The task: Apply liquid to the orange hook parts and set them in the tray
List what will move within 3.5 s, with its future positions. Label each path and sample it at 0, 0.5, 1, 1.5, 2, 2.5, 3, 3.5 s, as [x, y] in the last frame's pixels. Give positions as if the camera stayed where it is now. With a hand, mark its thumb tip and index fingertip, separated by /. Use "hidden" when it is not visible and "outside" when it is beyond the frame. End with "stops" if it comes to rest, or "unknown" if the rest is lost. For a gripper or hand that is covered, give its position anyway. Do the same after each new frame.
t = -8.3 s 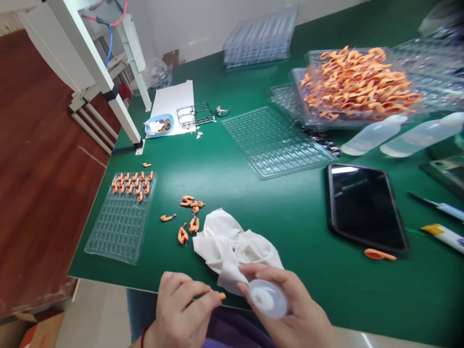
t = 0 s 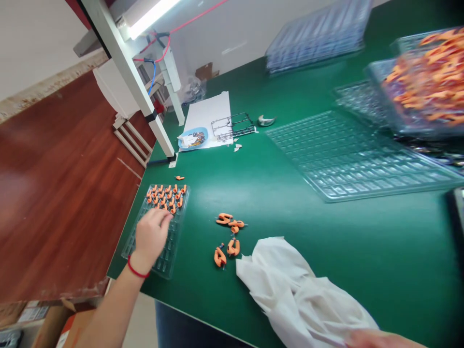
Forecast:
translucent squeeze bottle: hidden hidden [345, 322] [221, 244] [220, 245] [238, 260] [291, 318] [331, 331]
orange hook part: [223, 257] [221, 255] [217, 259] [215, 257] [208, 253] [216, 265] [243, 303] [250, 313]
left hand: [171, 216]/[174, 217] [218, 251]/[214, 259] [219, 263]/[214, 267] [216, 260]/[213, 263] [205, 254]/[210, 258] [218, 268]/[220, 269] [253, 312]/[251, 311] [265, 325]/[259, 321]

